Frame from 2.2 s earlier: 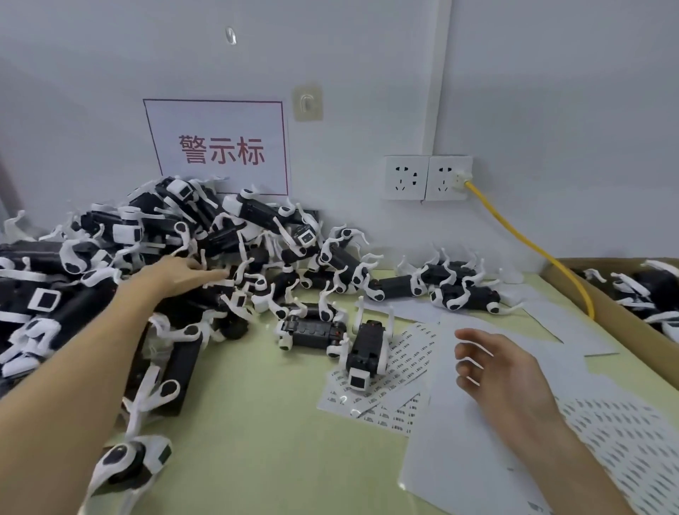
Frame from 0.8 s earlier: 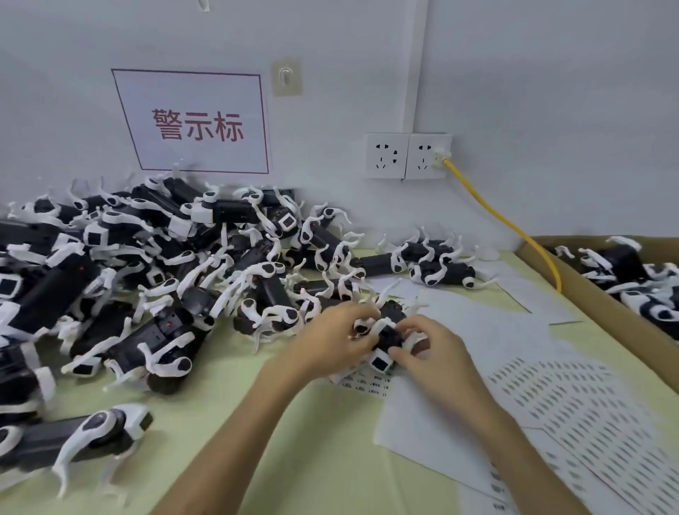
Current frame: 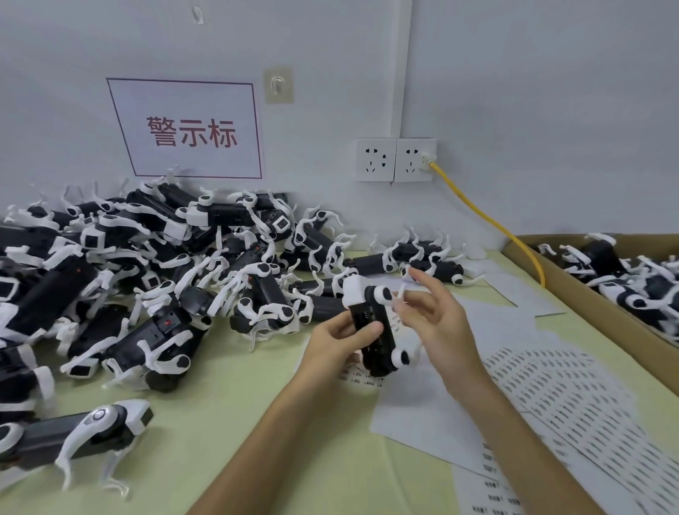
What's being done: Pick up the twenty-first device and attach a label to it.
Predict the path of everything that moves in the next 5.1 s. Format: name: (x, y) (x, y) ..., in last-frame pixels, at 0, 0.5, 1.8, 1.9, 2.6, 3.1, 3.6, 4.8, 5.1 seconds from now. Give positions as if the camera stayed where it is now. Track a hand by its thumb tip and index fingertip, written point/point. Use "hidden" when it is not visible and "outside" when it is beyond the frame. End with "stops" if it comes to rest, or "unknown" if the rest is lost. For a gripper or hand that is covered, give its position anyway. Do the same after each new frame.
black and white robot dog toy: (373, 329) (361, 309) (317, 295) (316, 295) (291, 306) (307, 329) (312, 330) (270, 314) (311, 327)
small white label sheet: hidden hidden (361, 345) (352, 352) (346, 354) (366, 340) (357, 356) (357, 404) (357, 404)
left hand: (381, 327)/(382, 316) (340, 296)/(370, 303) (309, 280)/(332, 287) (306, 278)/(332, 288) (294, 272)/(314, 278) (345, 330)/(332, 343) (349, 345)/(337, 331) (305, 314)/(294, 319) (342, 336)/(344, 329)
right hand: (395, 302)/(404, 270) (384, 310)/(367, 297) (360, 354)/(362, 323) (348, 376)/(353, 328) (351, 352)/(337, 346) (363, 339)/(350, 331) (353, 341)/(352, 333) (375, 327)/(372, 320) (379, 336)/(363, 305)

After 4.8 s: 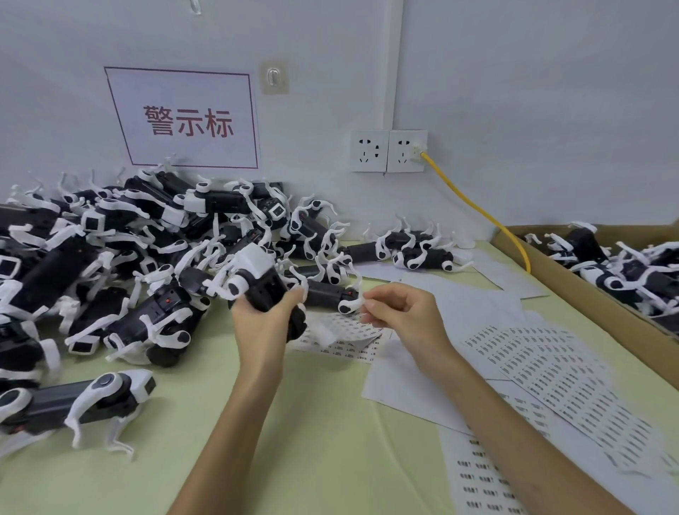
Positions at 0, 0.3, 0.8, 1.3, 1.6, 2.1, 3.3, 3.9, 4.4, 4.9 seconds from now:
black and white robot dog toy: (267, 290) (307, 302) (322, 313) (300, 301) (312, 305) (322, 308) (303, 279) stops
tiny white label sticker: (360, 305) (357, 312) (347, 301) (348, 303) (353, 303) (357, 302) (372, 272) (328, 282) stops
left hand: (301, 290)/(291, 294) (336, 311)/(338, 304) (346, 332)/(343, 328) (343, 306)/(337, 299) (351, 311)/(351, 301) (360, 315)/(358, 301) (311, 286)/(312, 281) (316, 285)/(327, 290) (327, 294)/(329, 287) (325, 292)/(324, 288)
right hand: (368, 305)/(364, 297) (371, 311)/(356, 282) (362, 315)/(343, 296) (357, 299)/(348, 304) (358, 299)/(352, 302) (360, 297)/(353, 302) (388, 284)/(366, 277) (346, 318)/(320, 291) stops

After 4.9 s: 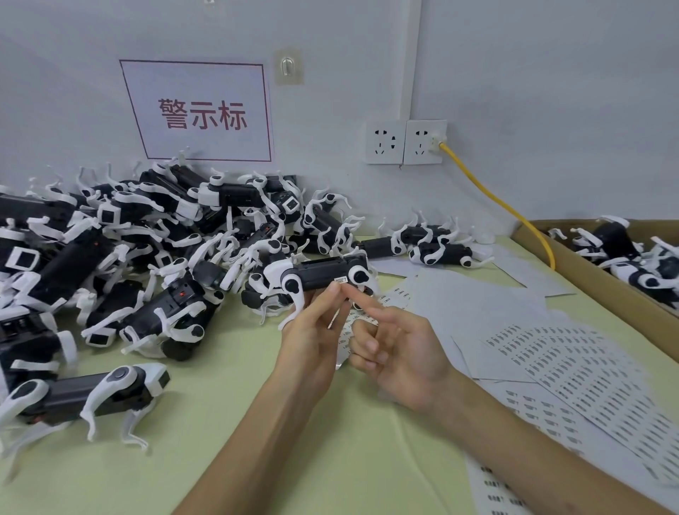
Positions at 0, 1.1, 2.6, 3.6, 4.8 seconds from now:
black and white robot dog toy: (321, 274) (315, 277) (357, 273) (362, 284) (621, 191)
left hand: (341, 287)/(340, 283) (330, 286)/(326, 295) (362, 281)/(375, 287) (360, 307)/(374, 318) (327, 278)/(339, 309)
right hand: (362, 312)/(332, 289) (358, 313)/(326, 293) (396, 272)/(381, 264) (378, 285)/(372, 281) (625, 233)/(562, 227)

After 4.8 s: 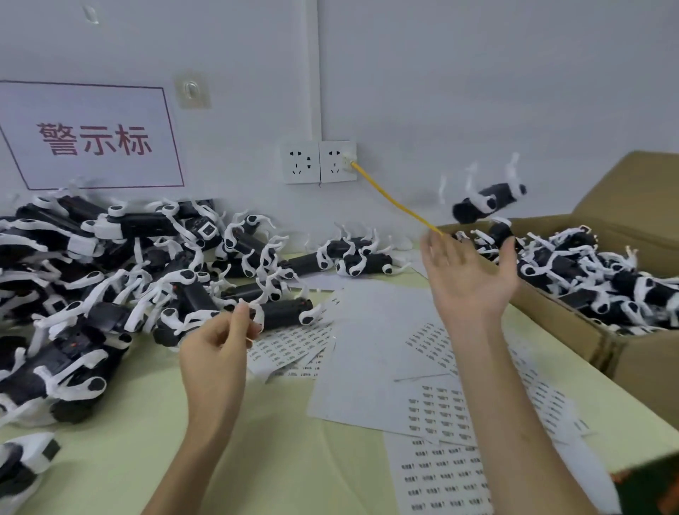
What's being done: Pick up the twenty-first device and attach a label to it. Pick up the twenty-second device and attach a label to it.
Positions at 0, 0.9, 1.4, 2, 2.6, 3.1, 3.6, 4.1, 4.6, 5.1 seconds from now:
black and white robot dog toy: (281, 313) (281, 313) (278, 320) (264, 302) (280, 309) (300, 323) (296, 327) (277, 317) (264, 321) (228, 311)
left hand: (243, 305)/(258, 335) (206, 321)/(187, 303) (277, 349)/(286, 347) (250, 303)/(277, 302) (267, 308)/(294, 305) (289, 324)/(307, 332) (291, 324)/(304, 325) (266, 311)/(285, 312) (246, 302)/(276, 314) (219, 301)/(240, 302)
right hand: (495, 234)/(454, 233) (365, 281)/(359, 275) (316, 314)/(316, 323) (312, 302)/(314, 317) (297, 303)/(300, 324) (306, 293)/(285, 316) (303, 305)/(286, 317) (289, 320)/(269, 311) (305, 307)/(291, 300) (290, 361)/(288, 345)

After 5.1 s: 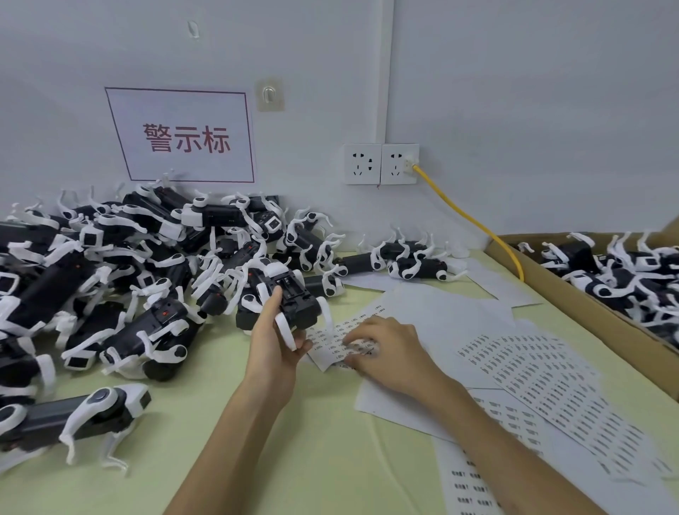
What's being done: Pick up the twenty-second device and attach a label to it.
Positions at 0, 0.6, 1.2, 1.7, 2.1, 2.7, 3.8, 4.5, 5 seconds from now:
black and white robot dog toy: (294, 299) (302, 306) (324, 309) (322, 308) (321, 308) (327, 313) (300, 299) stops
small white label sheet: (339, 340) (348, 333) (344, 351) (345, 352) (349, 352) (346, 356) (342, 357) stops
left hand: (285, 290)/(302, 292) (294, 294)/(316, 300) (316, 297)/(344, 312) (315, 297)/(345, 312) (315, 296)/(342, 312) (320, 303)/(340, 322) (290, 287)/(322, 303) (287, 288)/(319, 301) (291, 291)/(314, 295)
right hand: (342, 354)/(341, 339) (350, 342)/(346, 344) (341, 354)/(345, 353) (345, 354)/(344, 356) (349, 357)/(348, 357) (342, 350)/(347, 362) (343, 325)/(346, 335) (345, 327)/(349, 337) (355, 370)/(349, 367)

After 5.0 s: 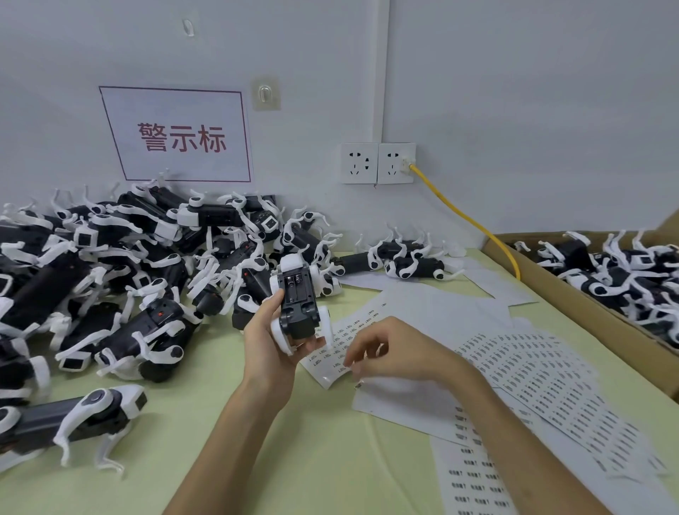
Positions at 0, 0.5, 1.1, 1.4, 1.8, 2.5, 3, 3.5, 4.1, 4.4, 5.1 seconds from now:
black and white robot dog toy: (299, 299) (301, 301) (314, 306) (319, 307) (305, 298) (323, 296) (317, 296) (321, 295) (290, 290) (293, 284) (292, 284)
tiny white label sticker: (359, 383) (359, 387) hidden hidden hidden hidden (347, 279) (359, 269) (356, 273) (313, 295) (314, 294)
left hand: (288, 291)/(311, 295) (289, 291)/(312, 297) (302, 292)/(327, 298) (303, 293)/(333, 296) (290, 291)/(315, 298) (312, 298)/(339, 306) (329, 308)/(325, 332) (322, 297)/(341, 293) (298, 295)/(297, 288) (310, 294)/(301, 290) (314, 301)/(303, 302)
right hand: (353, 369)/(346, 366) (362, 387)/(356, 384) (350, 342)/(339, 325) (350, 345)/(337, 322) (341, 328)/(341, 333) (348, 331)/(345, 333) (317, 349)/(344, 281) (338, 333)/(354, 273) (369, 304)/(352, 280) (339, 336)/(306, 303) (336, 335)/(307, 301)

